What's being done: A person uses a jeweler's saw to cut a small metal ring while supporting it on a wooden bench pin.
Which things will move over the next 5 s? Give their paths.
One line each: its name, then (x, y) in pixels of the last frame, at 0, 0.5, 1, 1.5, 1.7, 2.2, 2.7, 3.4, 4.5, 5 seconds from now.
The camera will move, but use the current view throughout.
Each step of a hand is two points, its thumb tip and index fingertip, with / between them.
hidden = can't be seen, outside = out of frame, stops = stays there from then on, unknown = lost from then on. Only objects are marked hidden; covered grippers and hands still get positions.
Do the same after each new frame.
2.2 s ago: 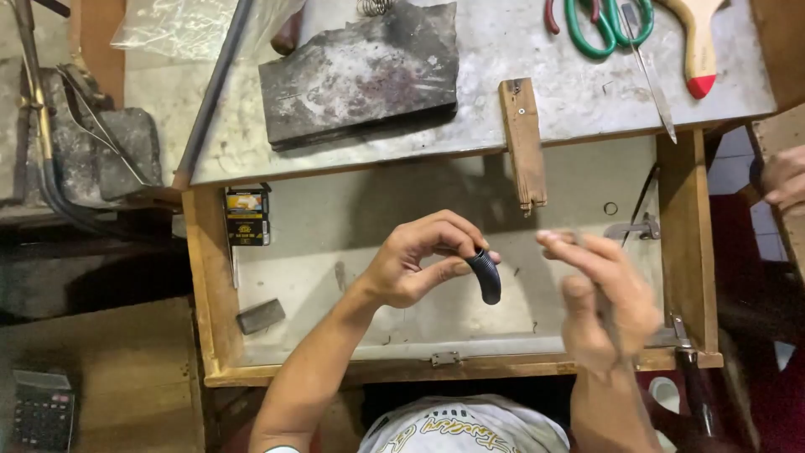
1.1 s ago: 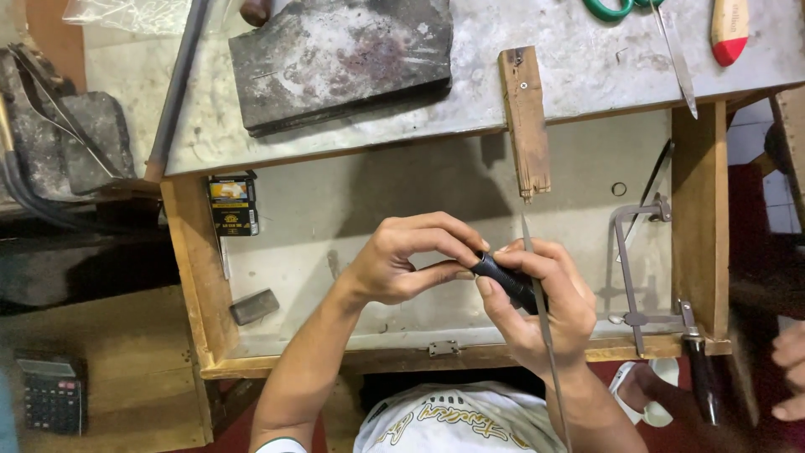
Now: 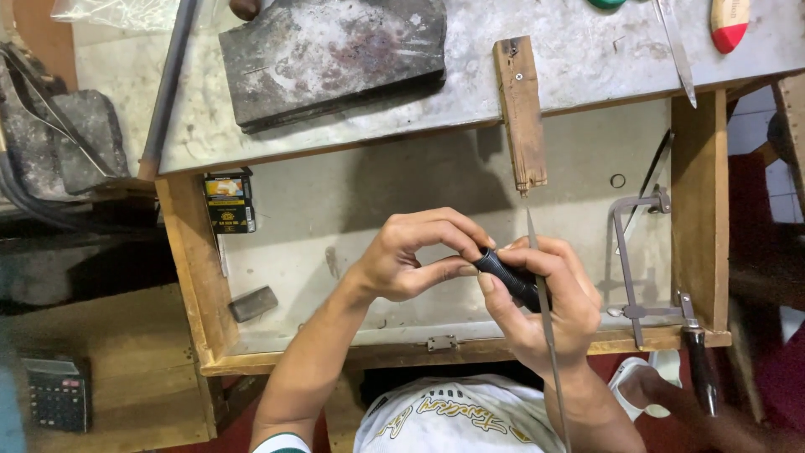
curved black tube: (509, 278) (511, 281) (513, 279) (513, 280) (514, 280) (515, 282) (515, 282) (515, 282) (500, 277) (492, 273)
long thin metal file: (548, 327) (545, 329) (545, 330) (545, 330) (545, 327) (548, 331) (548, 332) (549, 333) (591, 357) (595, 343)
right hand: (486, 273)/(506, 255) (488, 278)/(509, 260) (489, 275)/(511, 257) (491, 276)/(511, 258) (491, 276)/(511, 259) (493, 277)/(512, 259) (490, 279)/(514, 258) (490, 278)/(513, 258) (531, 297)/(546, 288) (517, 301)/(542, 284)

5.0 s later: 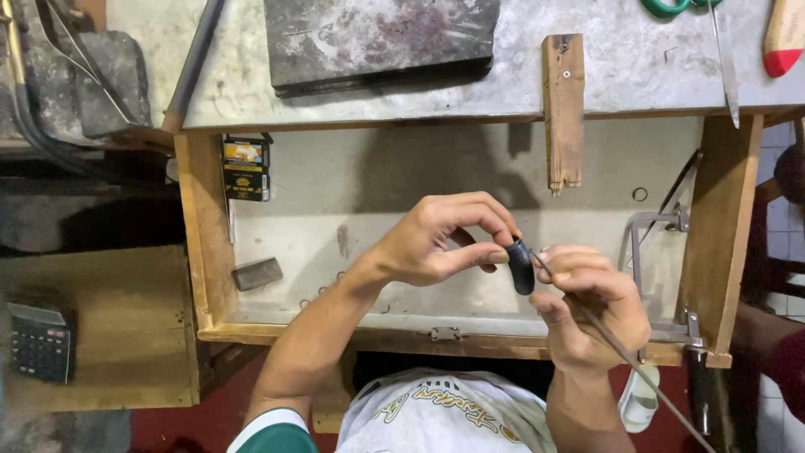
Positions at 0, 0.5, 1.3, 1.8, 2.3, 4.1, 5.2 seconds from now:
long thin metal file: (616, 346) (603, 355) (597, 352) (599, 353) (601, 353) (605, 356) (608, 361)
right hand: (540, 296)/(566, 283) (511, 259)/(525, 260) (511, 253)/(517, 263) stops

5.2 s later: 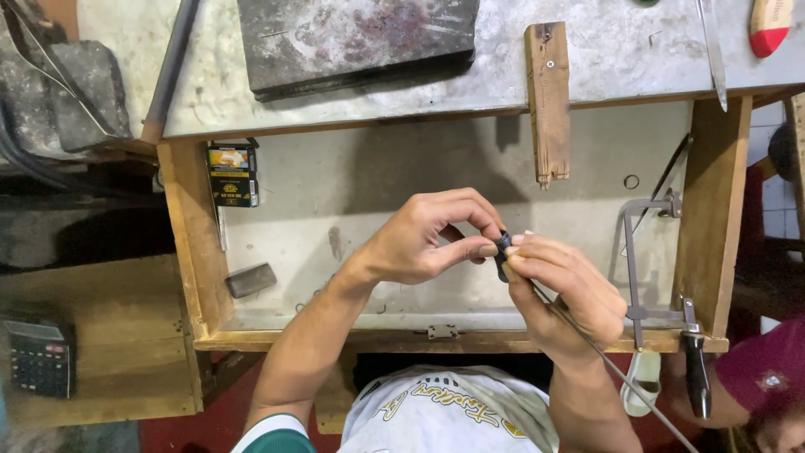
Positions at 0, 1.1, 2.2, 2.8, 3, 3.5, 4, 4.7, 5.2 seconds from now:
curved black tube: (503, 253) (509, 262) (511, 262) (530, 264) (539, 263) (548, 265) (551, 261) (550, 242) (535, 243)
long thin metal file: (600, 356) (556, 337) (556, 340) (582, 341) (590, 344) (599, 347) (599, 342) (633, 333) (732, 227)
small metal ring: hidden hidden hidden (473, 256) (482, 279) (480, 292) (479, 305) stops
left hand: (496, 243)/(495, 244) (493, 255)/(498, 251) (493, 255)/(502, 251) (472, 263)/(470, 255) (479, 286)/(476, 280) (489, 302)/(487, 297) (521, 249)/(529, 225) (536, 228)/(539, 227) (520, 225)/(521, 222)
right hand: (503, 252)/(508, 263) (509, 269)/(523, 255) (510, 270)/(529, 258) (529, 266)/(545, 254) (538, 266)/(555, 254) (547, 269)/(567, 257) (549, 261)/(567, 249) (612, 239)/(586, 214) (690, 229)/(677, 233)

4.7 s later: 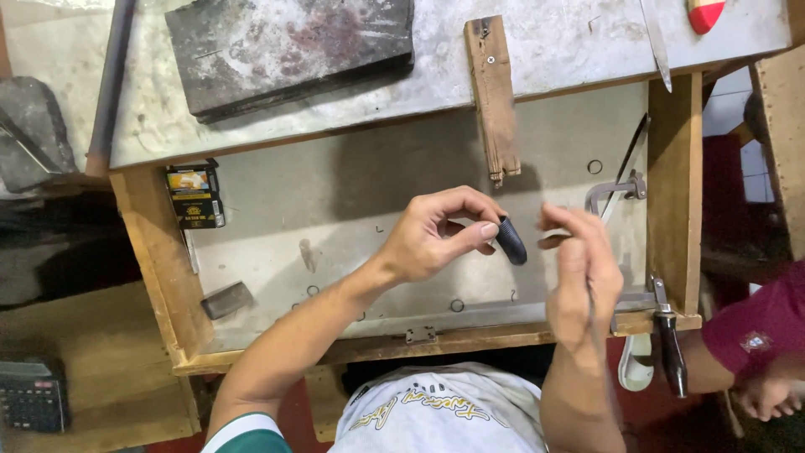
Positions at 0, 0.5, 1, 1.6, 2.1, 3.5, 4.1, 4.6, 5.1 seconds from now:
curved black tube: (511, 240) (495, 243) (496, 242) (493, 224) (519, 237) (505, 199) (492, 193) stops
long thin metal file: (596, 327) (694, 208) (590, 5) outside stops
left hand: (495, 227)/(499, 226) (478, 226)/(481, 223) (475, 226)/(480, 220) (470, 221)/(475, 217) (487, 226)/(491, 220) (495, 222)/(486, 191) (490, 223)/(493, 203) (496, 209)/(489, 178) (487, 194)/(488, 169)
right hand: (569, 233)/(545, 209) (651, 213)/(640, 218) (623, 13)/outside (502, 226)/(517, 191) (501, 230)/(516, 215) (507, 213)/(511, 197) (511, 222)/(519, 216) (512, 208)/(520, 205) (508, 197)/(512, 198)

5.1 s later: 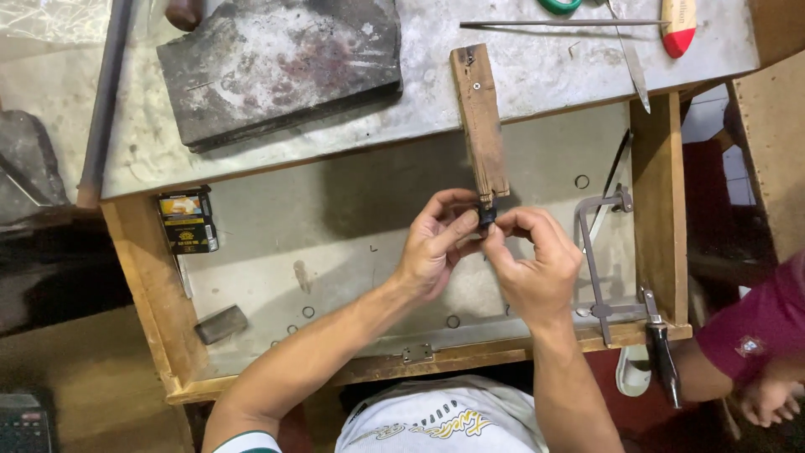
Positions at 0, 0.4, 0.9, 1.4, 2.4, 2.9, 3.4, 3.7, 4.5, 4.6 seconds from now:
curved black tube: (485, 215) (480, 208) (476, 206) (475, 205) (475, 209) (473, 207) (472, 208) (472, 207) (471, 204) (471, 199)
right hand: (497, 219)/(501, 221) (501, 213)/(503, 217) (498, 213)/(502, 215) (499, 211)/(502, 213) (497, 213)/(500, 216) (494, 211)/(499, 215) (496, 213)/(499, 217) (497, 212)/(498, 215) (498, 205)/(500, 211) (500, 202)/(503, 208)

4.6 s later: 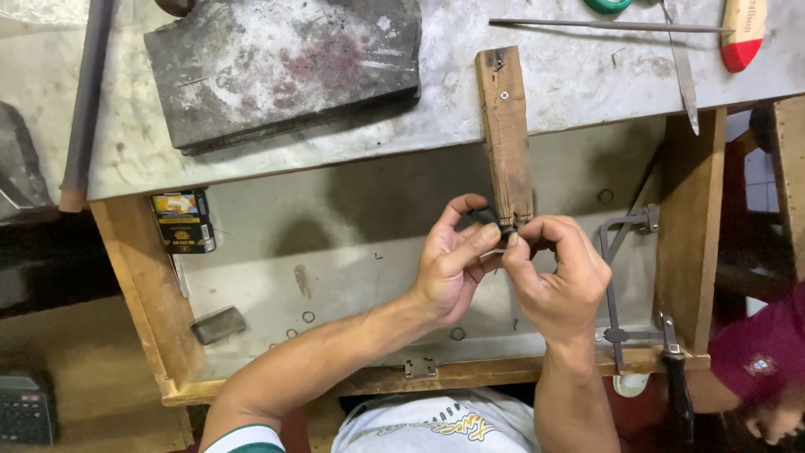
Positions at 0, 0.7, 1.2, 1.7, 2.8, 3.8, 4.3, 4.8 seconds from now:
curved black tube: (488, 218) (493, 212) (493, 202) stops
left hand: (491, 232)/(482, 203) (497, 235)/(496, 188) (496, 230)/(502, 190) (494, 235)/(501, 190) (497, 231)/(496, 173) (494, 235)/(501, 186) (496, 239)/(501, 167) (494, 239)/(502, 164)
right hand: (521, 226)/(524, 233) (523, 227)/(526, 231) (520, 229)/(523, 232) (518, 233)/(527, 234) (524, 226)/(522, 225) (579, 290)/(593, 280) (521, 233)/(523, 232) (522, 235)/(519, 235)

